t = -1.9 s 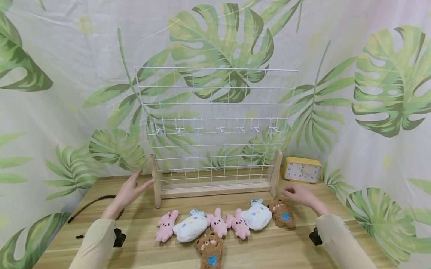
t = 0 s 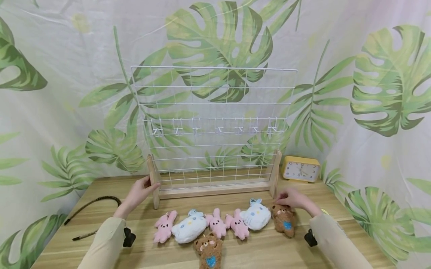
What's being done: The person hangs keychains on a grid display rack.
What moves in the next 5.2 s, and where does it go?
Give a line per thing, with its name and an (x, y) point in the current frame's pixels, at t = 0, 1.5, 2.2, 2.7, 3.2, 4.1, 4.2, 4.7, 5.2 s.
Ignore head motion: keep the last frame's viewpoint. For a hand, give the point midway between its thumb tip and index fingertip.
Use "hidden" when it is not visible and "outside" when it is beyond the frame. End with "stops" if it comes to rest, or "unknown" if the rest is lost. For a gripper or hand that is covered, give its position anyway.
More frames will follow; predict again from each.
brown bear plush keychain: (284, 220) (282, 152) (277, 153) (271, 154) stops
right hand: (267, 202) (275, 138) (269, 140) (269, 142) (267, 178) (246, 198) (246, 199) (245, 198) (241, 199)

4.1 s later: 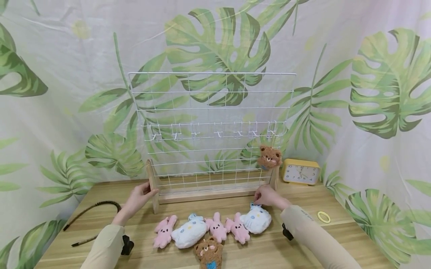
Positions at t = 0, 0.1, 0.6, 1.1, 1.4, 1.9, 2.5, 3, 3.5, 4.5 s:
white cat plush keychain: (257, 220) (257, 220) (257, 220) (257, 220) (257, 221) (257, 221) (259, 220) (261, 215) (260, 188) (254, 158)
right hand: (246, 202) (246, 202) (246, 202) (241, 202) (240, 202) (242, 202) (247, 195) (253, 191) (253, 163) (248, 134)

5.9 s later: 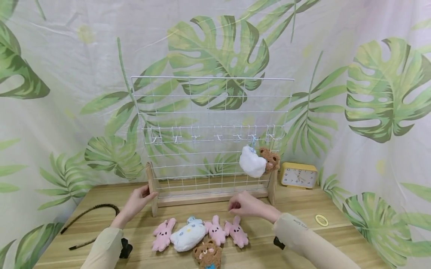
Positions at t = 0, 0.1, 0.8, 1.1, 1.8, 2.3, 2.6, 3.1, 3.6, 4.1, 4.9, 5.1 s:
pink bunny plush keychain: (237, 233) (237, 233) (237, 234) (238, 236) (239, 234) (239, 222) (242, 202) (241, 169) (241, 153) (240, 154) (235, 165) (235, 165)
right hand: (221, 209) (219, 211) (218, 221) (222, 223) (226, 215) (231, 206) (235, 189) (235, 152) (234, 137) (234, 138) (233, 138) (233, 143)

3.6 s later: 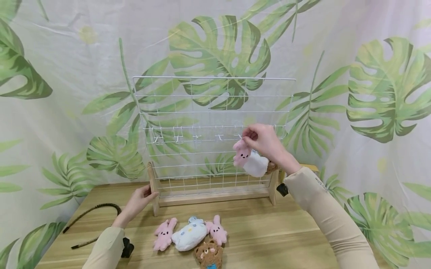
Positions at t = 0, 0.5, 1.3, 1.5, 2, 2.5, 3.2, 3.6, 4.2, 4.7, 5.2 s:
pink bunny plush keychain: (242, 153) (242, 153) (237, 165) stops
pink bunny plush keychain: (217, 231) (217, 231) (217, 231) (217, 231) (217, 231) (217, 231) (221, 235) (221, 227) (220, 172) (220, 155) (223, 156)
right hand: (236, 137) (235, 138) (234, 138) (234, 142) (209, 202) (198, 217) (205, 220) (214, 209) (217, 156) (215, 140) (216, 140)

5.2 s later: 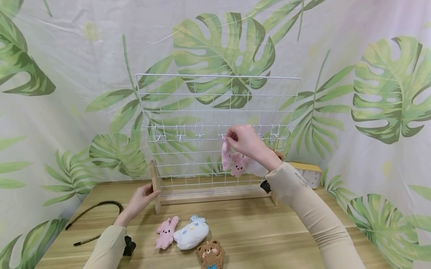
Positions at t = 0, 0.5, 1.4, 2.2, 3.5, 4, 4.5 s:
pink bunny plush keychain: (226, 155) (223, 164) (219, 164) stops
white cat plush keychain: (191, 234) (191, 234) (191, 234) (191, 234) (193, 230) (205, 209) (205, 178)
right hand: (219, 139) (218, 141) (202, 187) (188, 213) (192, 204) (193, 192) (197, 155)

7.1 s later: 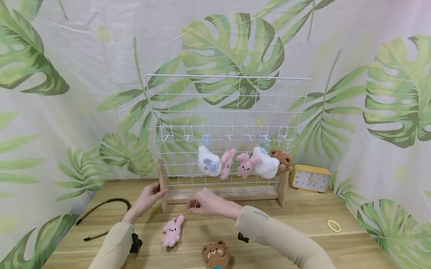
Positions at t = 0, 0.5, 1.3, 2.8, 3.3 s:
pink bunny plush keychain: (172, 232) (173, 232) (173, 232) (191, 202) (190, 177)
right hand: (182, 208) (172, 212) (177, 212) (179, 184) (180, 153)

